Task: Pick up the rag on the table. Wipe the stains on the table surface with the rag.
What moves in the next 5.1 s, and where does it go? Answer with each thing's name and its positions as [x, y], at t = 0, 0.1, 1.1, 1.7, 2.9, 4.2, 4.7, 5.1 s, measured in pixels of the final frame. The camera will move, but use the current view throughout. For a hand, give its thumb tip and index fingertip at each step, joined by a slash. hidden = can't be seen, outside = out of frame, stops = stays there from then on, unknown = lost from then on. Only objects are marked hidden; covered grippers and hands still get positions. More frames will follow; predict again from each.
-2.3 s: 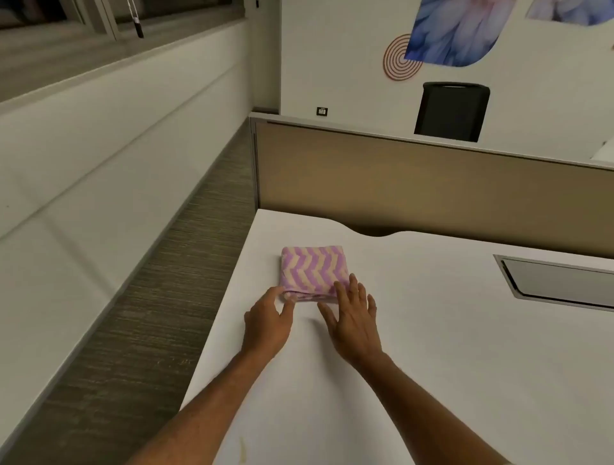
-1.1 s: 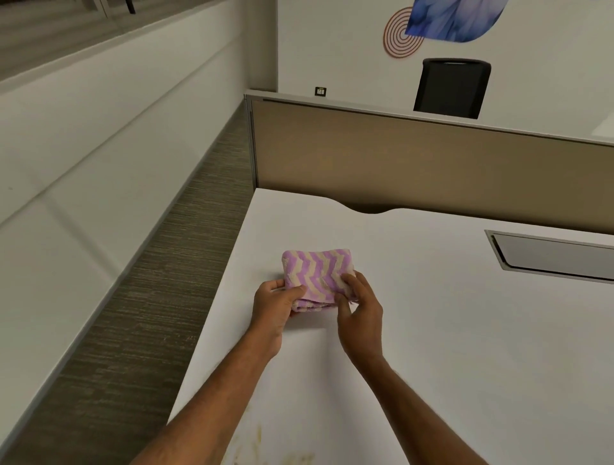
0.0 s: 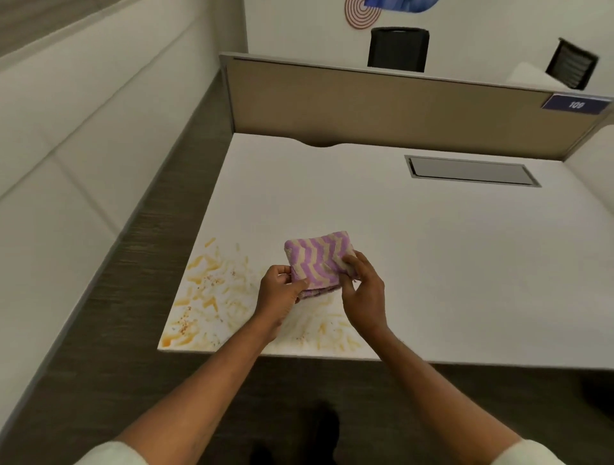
purple and cream zigzag rag: [320, 263] [328, 270] [378, 327] [385, 325] [378, 323] [369, 319] [378, 326] [342, 311]
left hand: [308, 278]/[296, 271] [317, 288]/[304, 279] [370, 351]/[355, 343] [370, 370]/[370, 355] [291, 368]/[257, 345] [288, 370]/[256, 345] [299, 366]/[266, 341] [293, 365]/[261, 341]
right hand: [342, 274]/[343, 256] [352, 281]/[352, 263] [401, 336]/[396, 316] [354, 348]/[373, 305] [350, 339]/[354, 307] [344, 332]/[351, 303] [360, 348]/[360, 313] [320, 326]/[324, 295]

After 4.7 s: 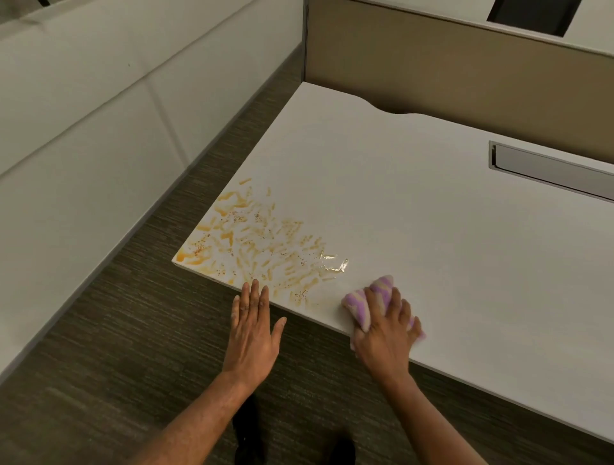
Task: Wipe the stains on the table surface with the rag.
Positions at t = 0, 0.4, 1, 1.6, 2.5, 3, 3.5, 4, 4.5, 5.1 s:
purple and cream zigzag rag: [383, 310] [349, 282] [363, 280] [313, 286] [306, 285] [287, 259] [312, 251] [296, 265] [243, 265] [246, 242]
left hand: [285, 317]/[263, 284] [280, 314]/[259, 283] [267, 311]/[246, 280] [251, 305]/[230, 275] [229, 301]/[202, 274] [210, 301]/[185, 276] stops
right hand: [356, 325]/[369, 291] [322, 289]/[336, 261] [339, 289]/[350, 261] [294, 308]/[294, 272] [289, 310]/[290, 269] [260, 266]/[273, 240] [286, 257]/[300, 235] [278, 285]/[282, 254] [223, 290]/[226, 257] [224, 258]/[230, 231]

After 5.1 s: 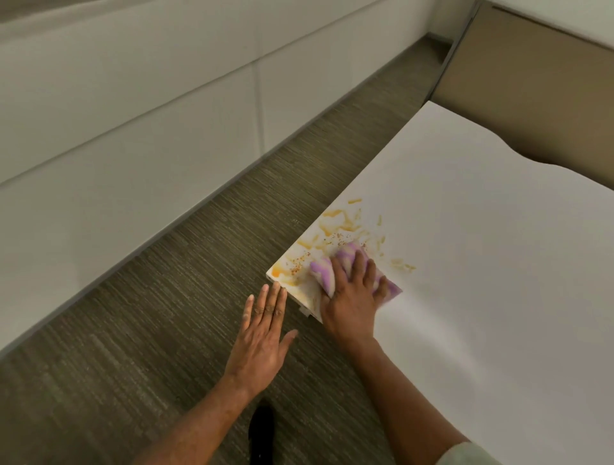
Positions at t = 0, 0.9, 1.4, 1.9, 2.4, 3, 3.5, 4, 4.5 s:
purple and cream zigzag rag: [353, 277] [318, 281] [326, 259] [343, 274] [291, 268] [343, 262] [342, 303] [361, 289] [439, 338]
left hand: [294, 331]/[277, 291] [284, 330]/[270, 292] [271, 324]/[255, 286] [263, 319]/[246, 282] [244, 318]/[237, 284] [248, 320]/[255, 274] [261, 335]/[270, 286] [273, 334]/[278, 288] [308, 327]/[283, 288]
right hand: [325, 288]/[336, 257] [299, 312]/[300, 273] [298, 273]/[305, 243] [319, 297]/[322, 264] [275, 300]/[268, 263] [321, 278]/[321, 244] [329, 338]/[318, 297] [337, 306]/[339, 268] [412, 371]/[420, 324]

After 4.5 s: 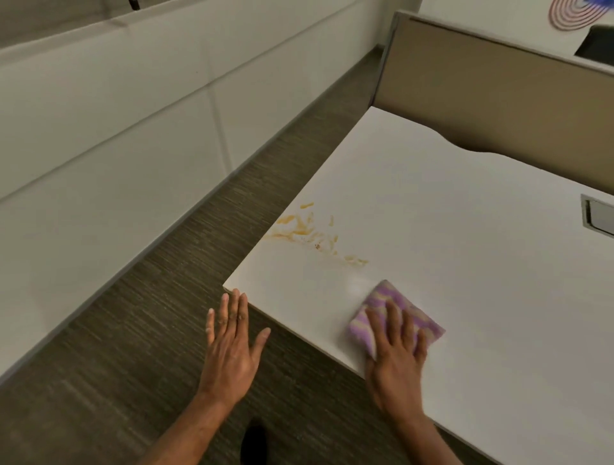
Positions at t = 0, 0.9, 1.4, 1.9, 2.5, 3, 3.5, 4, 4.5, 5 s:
purple and cream zigzag rag: [394, 324] [444, 318] [392, 273] [428, 287] [355, 275] [355, 241] [369, 245] [313, 243] [347, 217] [306, 242]
left hand: [267, 331]/[241, 297] [284, 330]/[243, 295] [289, 329]/[242, 295] [289, 325]/[243, 295] [290, 324]/[241, 291] [281, 308]/[252, 271] [279, 305]/[255, 265] [279, 305]/[257, 265] [281, 299]/[255, 270] [279, 299]/[253, 270]
right hand: [373, 360]/[376, 314] [415, 336]/[429, 297] [369, 288]/[367, 256] [400, 303]/[408, 270] [338, 297]/[334, 267] [333, 260]/[336, 229] [348, 264]/[353, 235] [292, 264]/[296, 234] [322, 229]/[329, 205] [291, 261]/[288, 235]

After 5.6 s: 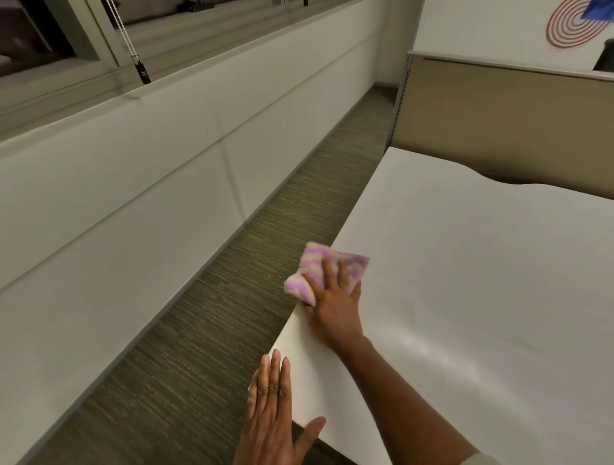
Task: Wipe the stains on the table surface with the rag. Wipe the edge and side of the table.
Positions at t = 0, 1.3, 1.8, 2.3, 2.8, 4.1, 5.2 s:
purple and cream zigzag rag: [326, 274] [312, 355] [461, 336] [359, 352] [473, 453] outside outside
left hand: [322, 406]/[281, 355] [299, 406]/[262, 354] [331, 409]/[297, 364] [317, 426]/[282, 372] [367, 449]/[330, 391] outside outside
right hand: [305, 301]/[306, 273] [288, 394]/[288, 353] [436, 364]/[432, 325] [337, 390]/[333, 344] outside/[447, 456] outside outside

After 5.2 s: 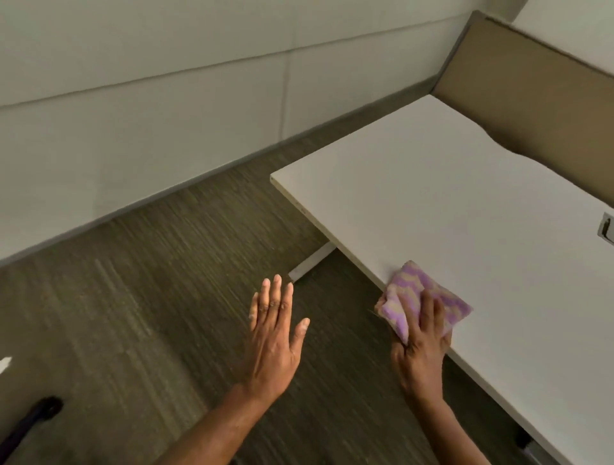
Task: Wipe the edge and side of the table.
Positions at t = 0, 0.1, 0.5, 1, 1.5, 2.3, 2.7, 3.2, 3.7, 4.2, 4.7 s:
purple and cream zigzag rag: [422, 304] [418, 303] [413, 305] [404, 290] [385, 276] [354, 249] [339, 236] [325, 222] [298, 197] [281, 183] [291, 197]
left hand: [306, 319]/[288, 285] [301, 326]/[282, 294] [319, 339]/[297, 310] [325, 340]/[302, 314] [334, 328]/[310, 303] [329, 301]/[305, 280] [314, 275]/[293, 256] [297, 257]/[277, 239] [278, 246]/[260, 229] [269, 232]/[251, 218] [264, 234]/[245, 219]
right hand: [396, 334]/[409, 291] [390, 337]/[403, 296] [386, 344]/[391, 298] [390, 331]/[379, 289] [379, 312]/[362, 277] [346, 281]/[333, 258] [329, 270]/[322, 246] [314, 252]/[309, 234] [293, 235]/[282, 207] [274, 217]/[262, 194] [295, 234]/[285, 217]

